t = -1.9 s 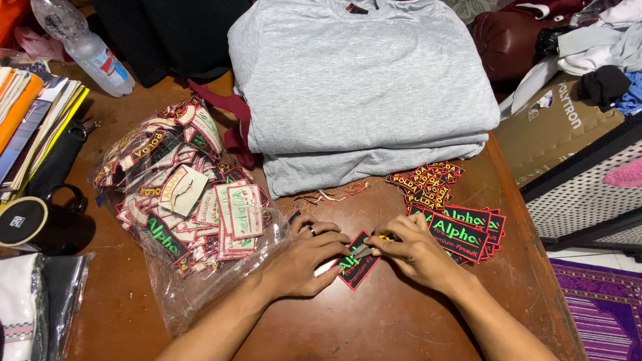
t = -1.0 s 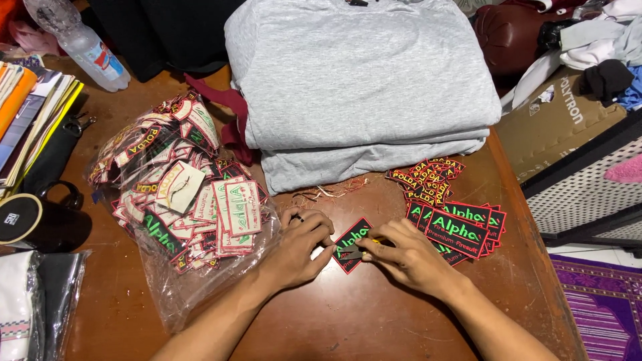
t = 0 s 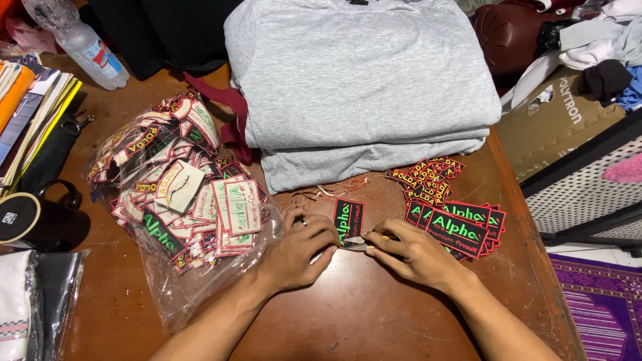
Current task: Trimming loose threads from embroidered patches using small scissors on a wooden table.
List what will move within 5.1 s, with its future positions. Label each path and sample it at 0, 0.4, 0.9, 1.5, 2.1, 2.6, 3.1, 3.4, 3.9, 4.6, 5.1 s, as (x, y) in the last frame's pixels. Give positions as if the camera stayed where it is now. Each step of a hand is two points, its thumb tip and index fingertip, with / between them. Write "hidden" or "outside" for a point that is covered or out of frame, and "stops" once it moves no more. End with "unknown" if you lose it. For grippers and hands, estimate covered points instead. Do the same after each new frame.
black Alpha patch with red border: (347, 224) (348, 226) (342, 229) (342, 234) (344, 236) (344, 236) (344, 237) (354, 240) (358, 251) (357, 259) (359, 260)
left hand: (337, 247)/(339, 247) (341, 250)/(349, 241) (334, 246)/(337, 245) (343, 250)/(338, 248) (320, 253)/(342, 252) (328, 250)/(331, 255) (332, 247)/(333, 245) (325, 249)/(339, 245) (336, 252)/(339, 245) (336, 247)/(334, 245) (333, 255)/(334, 255)

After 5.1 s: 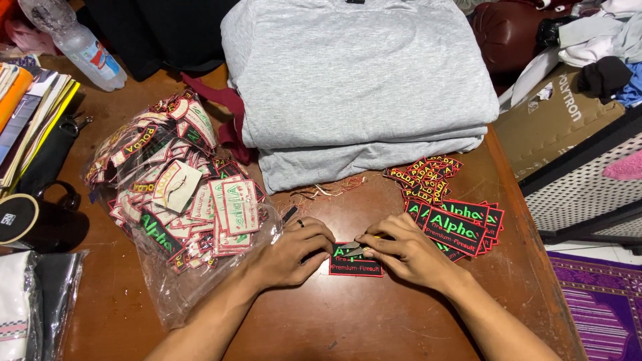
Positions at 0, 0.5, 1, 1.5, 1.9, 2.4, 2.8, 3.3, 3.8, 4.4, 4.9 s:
black Alpha patch with red border: (356, 260) (356, 261) (355, 264) (354, 257) (354, 258) (354, 259) (354, 259) (359, 256) (342, 230) stops
yellow-handled thread snips: (365, 246) (362, 245) (363, 246) (362, 245) (361, 244) (362, 246) (371, 229) (375, 223) (371, 229) (368, 234) (366, 241)
left hand: (331, 254)/(331, 254) (333, 251)/(331, 251) (337, 252)/(335, 252) (336, 245)/(332, 245) (335, 245)/(331, 246) (332, 243)/(329, 247) (312, 222)/(321, 211) (338, 259)/(341, 256) (336, 245)/(332, 245) (336, 246)/(332, 238) (337, 246)/(330, 239)
right hand: (366, 256)/(354, 241) (363, 254)/(349, 244) (360, 253)/(347, 247) (356, 252)/(345, 243) (355, 252)/(345, 247) (355, 254)/(344, 248) (373, 237)/(362, 226) (376, 233)/(370, 215) (372, 239)/(362, 218) (366, 245)/(358, 224) (363, 252)/(357, 229)

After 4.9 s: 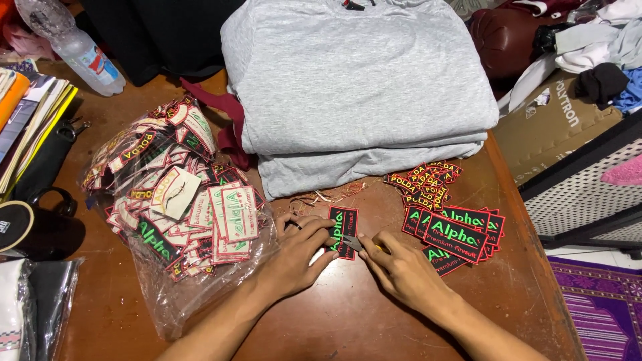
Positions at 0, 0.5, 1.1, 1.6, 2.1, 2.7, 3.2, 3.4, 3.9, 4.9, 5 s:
left hand: (338, 253)/(330, 246) (337, 253)/(330, 246) (337, 254)/(331, 245) (336, 253)/(331, 245) (337, 254)/(330, 246) (336, 254)/(330, 247) (336, 254)/(333, 246) (336, 254)/(333, 236) (337, 255)/(329, 247) (338, 254)/(337, 225) (338, 255)/(338, 224)

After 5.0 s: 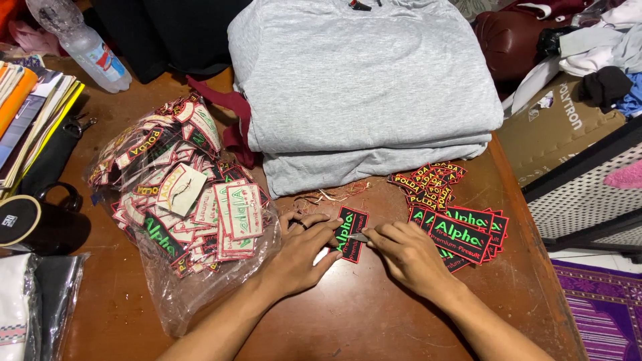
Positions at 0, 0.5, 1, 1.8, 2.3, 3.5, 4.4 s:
left hand: (342, 253)/(342, 223) (340, 253)/(334, 248) (341, 253)/(336, 244) (341, 254)/(332, 250) (341, 254)/(333, 249) (341, 253)/(336, 244) (342, 254)/(337, 243)

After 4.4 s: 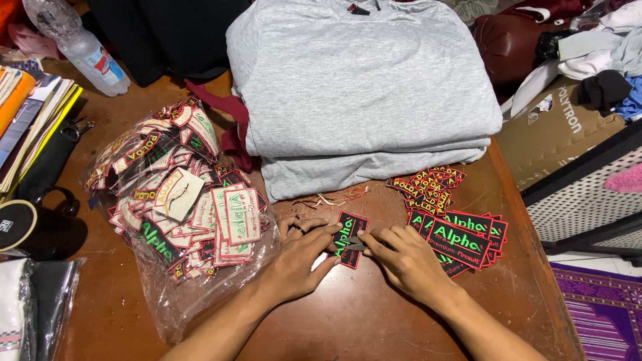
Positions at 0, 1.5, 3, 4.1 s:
black Alpha patch with red border: (349, 240) (349, 250) (355, 240) (365, 249)
yellow-handled thread snips: (369, 245) (372, 249) (373, 241) (385, 282)
left hand: (340, 259)/(335, 248) (333, 254)/(340, 249) (347, 260)/(346, 250) (356, 273)/(348, 242)
right hand: (367, 255)/(357, 235) (374, 255)/(361, 240) (374, 252)/(370, 231) (365, 270)/(360, 250)

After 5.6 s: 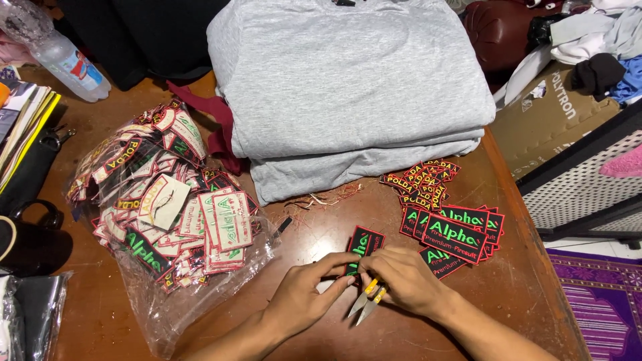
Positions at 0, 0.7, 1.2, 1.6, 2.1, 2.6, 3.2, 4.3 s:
black Alpha patch with red border: (363, 255) (343, 251) (335, 243) (339, 246) (339, 248) (339, 248) (340, 249) (339, 240)
yellow-handled thread snips: (372, 294) (376, 281) (371, 248) (370, 251) (369, 253) (368, 253) (375, 244) (370, 251)
left hand: (349, 282)/(357, 257) (343, 275)/(346, 258) (336, 265)/(333, 246) (340, 271)/(340, 252) (340, 273)/(340, 255) (340, 272)/(340, 254) (340, 273)/(342, 254) (337, 265)/(340, 256)
right hand: (360, 278)/(364, 272) (367, 264)/(370, 256) (367, 259)/(362, 236) (366, 265)/(359, 242) (365, 264)/(359, 245) (366, 264)/(359, 244) (372, 256)/(364, 237) (366, 263)/(363, 242)

